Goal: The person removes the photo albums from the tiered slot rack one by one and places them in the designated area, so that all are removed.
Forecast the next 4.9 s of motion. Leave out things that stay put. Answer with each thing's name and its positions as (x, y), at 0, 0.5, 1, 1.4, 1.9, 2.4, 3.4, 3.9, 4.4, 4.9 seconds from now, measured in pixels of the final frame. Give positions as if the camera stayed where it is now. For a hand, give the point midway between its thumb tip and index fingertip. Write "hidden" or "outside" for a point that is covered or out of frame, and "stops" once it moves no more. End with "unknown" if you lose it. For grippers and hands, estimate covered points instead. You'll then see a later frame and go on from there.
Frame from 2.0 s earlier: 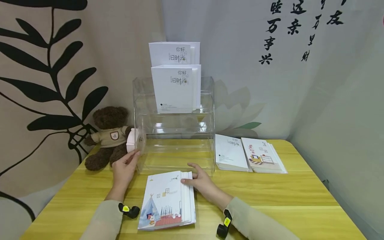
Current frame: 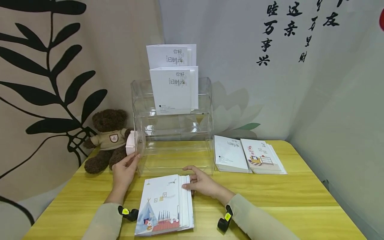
right hand: (179, 177) (181, 178) (182, 181) (179, 184) (177, 184) (181, 157) (186, 68) (181, 78) (179, 79) (179, 81)

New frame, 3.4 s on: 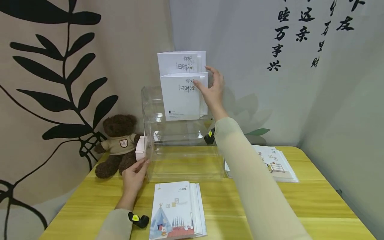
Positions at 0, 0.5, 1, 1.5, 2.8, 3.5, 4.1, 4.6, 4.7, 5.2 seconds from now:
white photo album with Chinese lettering: (184, 97) (184, 97) (184, 97) (184, 98) (171, 94) (190, 126) (198, 134) (210, 139) (212, 140) (219, 152)
right hand: (196, 74) (191, 84) (189, 85) (189, 87) (178, 101) (202, 131) (212, 132) (224, 134) (225, 134) (233, 144)

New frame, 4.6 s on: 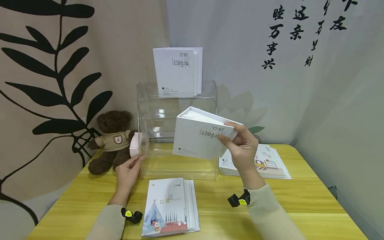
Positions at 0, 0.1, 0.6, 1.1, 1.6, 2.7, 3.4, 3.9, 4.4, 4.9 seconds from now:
white photo album with Chinese lettering: (204, 135) (206, 137) (213, 149) (219, 159) (215, 190) (218, 193) (216, 204) stops
right hand: (218, 130) (219, 131) (227, 140) (232, 150) (225, 172) (229, 174) (223, 182) stops

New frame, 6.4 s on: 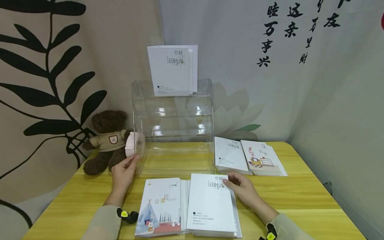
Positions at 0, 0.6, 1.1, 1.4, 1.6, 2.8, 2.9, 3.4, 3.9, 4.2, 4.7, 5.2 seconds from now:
right hand: (219, 178) (221, 176) (220, 177) (220, 176) (221, 175) (224, 167) (225, 164) (223, 150) (216, 131) (207, 112) (195, 81) (187, 53)

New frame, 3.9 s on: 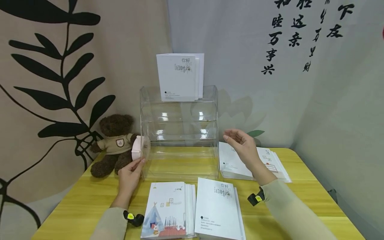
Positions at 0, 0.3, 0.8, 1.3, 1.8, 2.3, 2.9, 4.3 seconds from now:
white photo album with Chinese lettering: (181, 77) (181, 77) (181, 77) (181, 77) (180, 78) (170, 74) (179, 72) (216, 126)
right hand: (221, 135) (213, 117) (202, 87) (194, 60) (185, 67) (177, 68) (190, 68) (235, 123)

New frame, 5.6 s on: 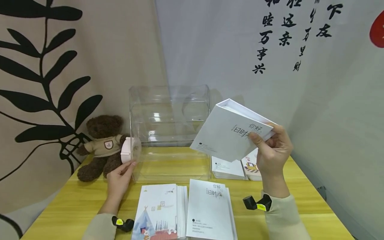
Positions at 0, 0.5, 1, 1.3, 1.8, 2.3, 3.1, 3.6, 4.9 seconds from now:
white photo album with Chinese lettering: (231, 133) (239, 138) (243, 144) (245, 147) (251, 154) (250, 171) (260, 204) (260, 205) (255, 206)
right hand: (251, 128) (256, 133) (257, 138) (259, 141) (264, 146) (261, 156) (261, 179) (260, 183) (265, 184)

